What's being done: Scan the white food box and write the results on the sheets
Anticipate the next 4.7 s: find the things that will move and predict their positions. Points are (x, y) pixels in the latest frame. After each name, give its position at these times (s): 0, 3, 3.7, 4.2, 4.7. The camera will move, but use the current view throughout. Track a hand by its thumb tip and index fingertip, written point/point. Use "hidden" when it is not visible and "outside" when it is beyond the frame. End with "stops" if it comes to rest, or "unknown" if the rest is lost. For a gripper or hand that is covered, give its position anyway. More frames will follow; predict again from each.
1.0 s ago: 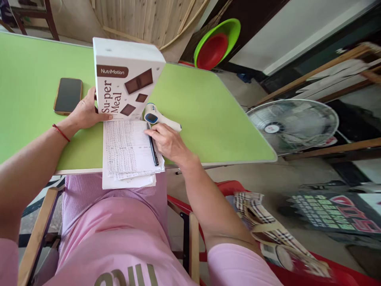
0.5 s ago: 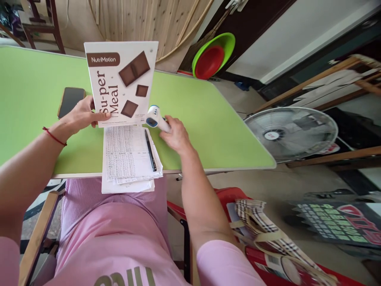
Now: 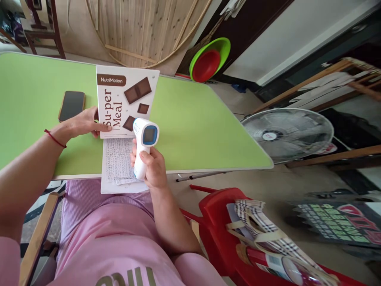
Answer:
white and blue handheld scanner: (143, 144) (155, 126) stops
black pen: hidden (148, 147) (159, 136) stops
left hand: (113, 131)/(111, 122) (114, 142)/(104, 103) (116, 137)/(99, 96) (115, 140)/(97, 95) (115, 140)/(97, 96)
right hand: (136, 152)/(133, 157) (144, 138)/(144, 128) (136, 139)/(139, 139) stops

